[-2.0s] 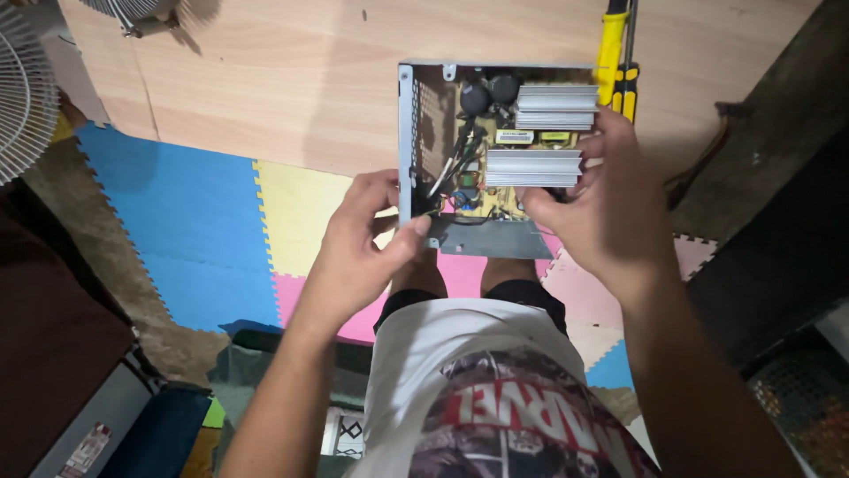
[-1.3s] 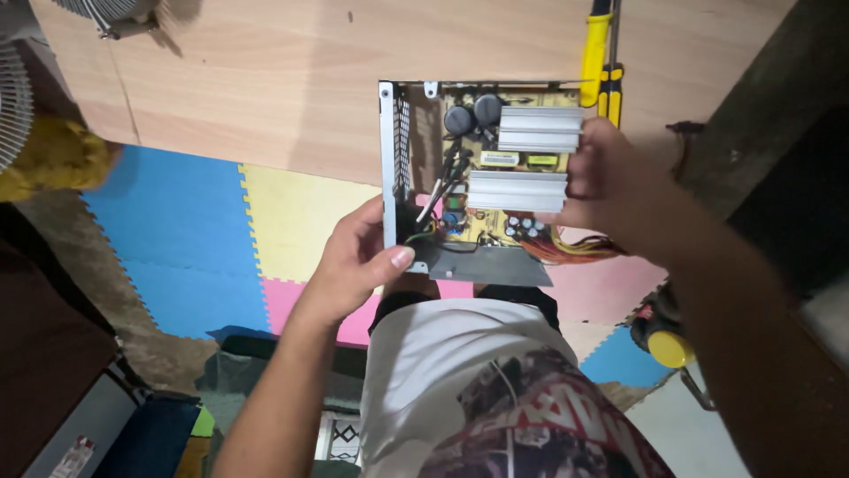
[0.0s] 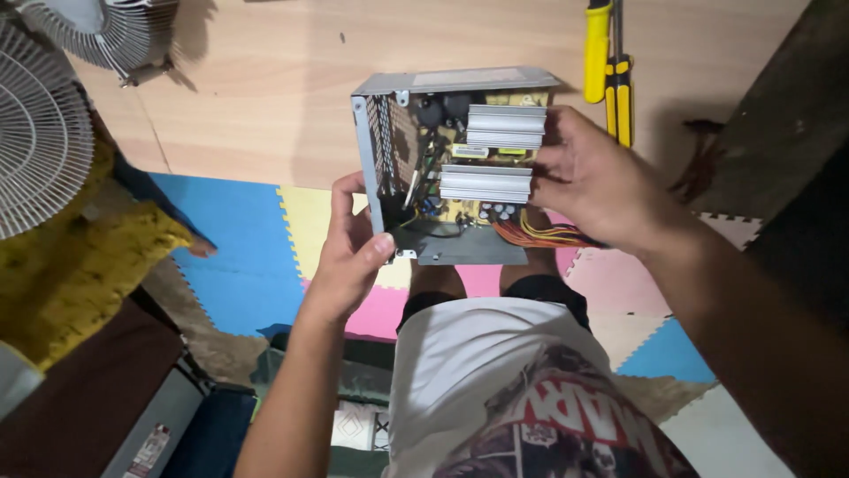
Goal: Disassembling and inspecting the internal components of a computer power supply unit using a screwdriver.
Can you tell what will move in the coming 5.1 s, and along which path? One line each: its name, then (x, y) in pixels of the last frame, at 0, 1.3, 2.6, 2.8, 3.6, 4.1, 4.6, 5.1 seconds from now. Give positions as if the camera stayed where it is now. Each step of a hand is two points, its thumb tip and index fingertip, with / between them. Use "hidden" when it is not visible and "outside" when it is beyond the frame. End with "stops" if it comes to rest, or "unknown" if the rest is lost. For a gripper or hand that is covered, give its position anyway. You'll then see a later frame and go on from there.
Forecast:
open grey power supply unit with cables: (458, 166) (448, 143) (465, 158) (463, 159) (467, 143) (465, 125) (469, 145) (471, 148)
left hand: (390, 240)/(375, 179) (370, 231)/(363, 179) (328, 223)/(377, 179) (327, 224)/(375, 180) (398, 222)/(387, 200) (406, 222)/(405, 201) (393, 209)/(400, 203) (401, 208)/(407, 188)
right hand: (523, 187)/(513, 120) (435, 283)/(411, 226) (548, 209)/(560, 162) (547, 207)/(560, 158) (466, 256)/(461, 209) (463, 256)/(445, 217) (475, 256)/(444, 222) (465, 259)/(439, 222)

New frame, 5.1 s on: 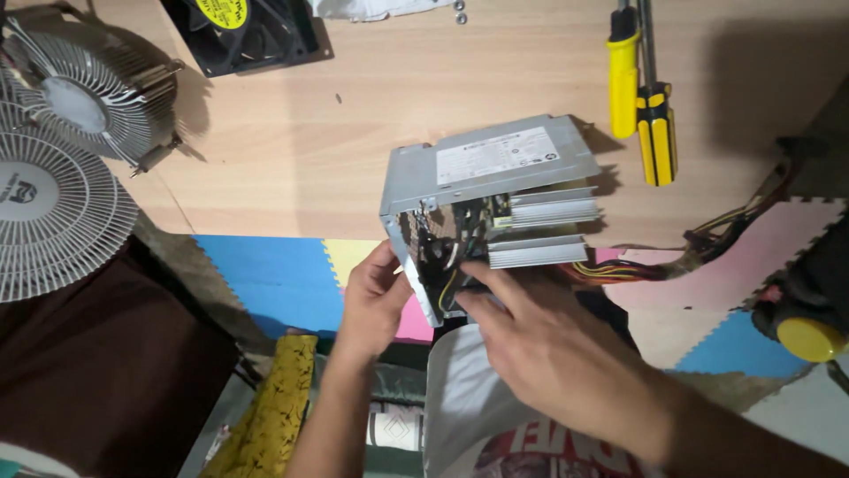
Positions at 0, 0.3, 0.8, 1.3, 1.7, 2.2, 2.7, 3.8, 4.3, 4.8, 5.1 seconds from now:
open grey power supply unit with cables: (488, 210) (482, 211) (478, 219) (473, 228) (482, 224) (508, 213) (493, 218) (464, 226) (483, 222) (494, 225) (483, 223)
left hand: (421, 270)/(426, 246) (419, 272)/(423, 246) (414, 282)/(416, 255) (407, 297)/(408, 273) (419, 285)/(402, 263) (461, 294)/(464, 229) (445, 267)/(445, 231) (442, 302)/(455, 240) (448, 277)/(475, 258) (454, 270)/(473, 247) (450, 266)/(458, 246)
right hand: (491, 341)/(461, 300) (472, 343)/(450, 303) (491, 339)/(458, 311) (491, 347)/(455, 316) (455, 337)/(447, 274) (530, 312)/(513, 269) (559, 319)/(545, 265) (493, 313)/(499, 260) (502, 315)/(517, 261) (491, 318)/(503, 264) (477, 315)/(488, 252)

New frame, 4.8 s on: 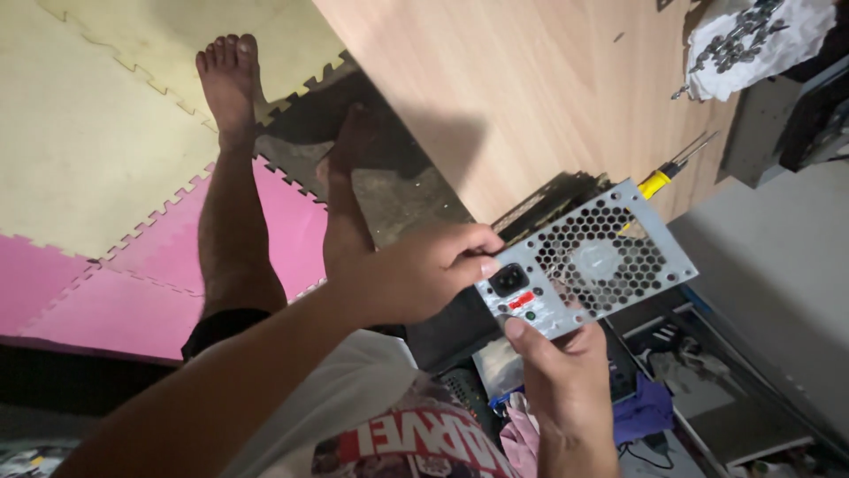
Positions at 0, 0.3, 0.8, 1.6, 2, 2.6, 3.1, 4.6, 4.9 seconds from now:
open grey power supply unit with cables: (589, 259) (589, 254) (594, 243) (578, 236) (569, 241) (577, 226) (600, 200) (587, 184) (586, 185)
left hand: (494, 269)/(498, 253) (498, 265)/(498, 247) (506, 281)/(507, 262) (494, 261)/(488, 256) (487, 260)/(481, 247) (494, 260)/(496, 250) (490, 201)/(486, 191) (475, 180)/(476, 167) (485, 192)/(481, 183)
right hand: (512, 325)/(523, 280) (512, 320)/(523, 266) (497, 295)/(517, 256) (497, 308)/(533, 245) (497, 315)/(524, 256) (494, 303)/(521, 236) (547, 292)/(567, 240) (520, 286)/(538, 183) (512, 264)/(524, 167)

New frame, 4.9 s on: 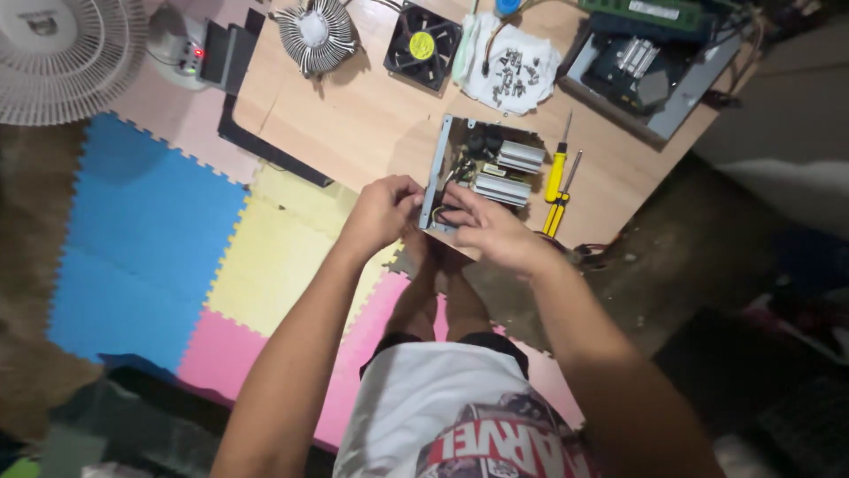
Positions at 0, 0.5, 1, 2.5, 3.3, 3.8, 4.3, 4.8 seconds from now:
open grey power supply unit with cables: (483, 175) (446, 182) (427, 190) (449, 195) (435, 186) (392, 179) (385, 197) (415, 195)
left hand: (417, 197)/(418, 196) (428, 211)/(427, 190) (426, 202)/(416, 187) (403, 191)/(408, 183) (405, 195)/(407, 188) (406, 198)/(401, 184) (408, 207)/(394, 185) (400, 213)/(389, 188)
right hand: (458, 235)/(448, 184) (450, 237)/(436, 181) (444, 228)/(435, 173) (447, 239)/(429, 184) (449, 235)/(433, 182) (440, 223)/(423, 174) (443, 226)/(417, 184) (581, 291)/(597, 245)

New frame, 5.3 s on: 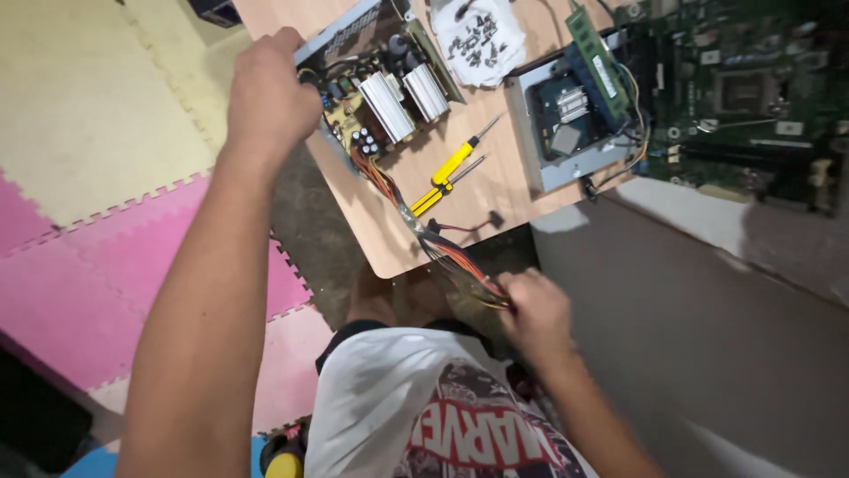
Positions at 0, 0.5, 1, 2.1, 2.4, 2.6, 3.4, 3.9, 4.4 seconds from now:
open grey power supply unit with cables: (381, 90) (350, 81) (307, 129) (307, 129) (307, 129) (307, 129) (307, 129) (307, 129) (327, 106)
pair of yellow-handled screwdrivers: (444, 177) (444, 177) (444, 177) (492, 57) outside outside outside stops
left hand: (304, 83)/(302, 54) (314, 101)/(293, 55) (317, 110)/(263, 43) (468, 141)/(466, 90) outside (262, 15)/outside (246, 76)/(231, 45) (253, 101)/(208, 26) (278, 99)/(232, 37)
right hand: (502, 299)/(503, 282) (502, 269)/(493, 252) (458, 291)/(437, 285) (521, 263)/(493, 242) (502, 453)/(475, 426) (542, 413)/(502, 382) (297, 202)/(268, 180) (335, 223)/(318, 203) (474, 261)/(458, 246)

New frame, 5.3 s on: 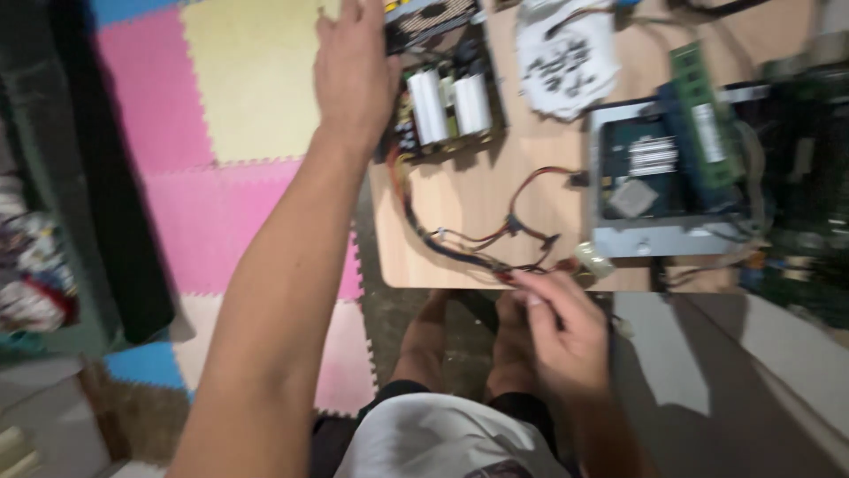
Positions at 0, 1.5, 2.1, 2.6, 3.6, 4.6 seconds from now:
open grey power supply unit with cables: (440, 82) (462, 126) (450, 137) (425, 155) stops
left hand: (393, 59)/(383, 12) (435, 62)/(432, 21) (432, 63)/(432, 20) (565, 149)/(577, 113) (528, 114)/(529, 101) (559, 141)/(565, 147)
right hand: (535, 294)/(522, 274) (548, 93)/(544, 68) (577, 109)/(585, 101) (587, 170)/(587, 168) (577, 71)/(580, 53) (604, 150)/(611, 134)

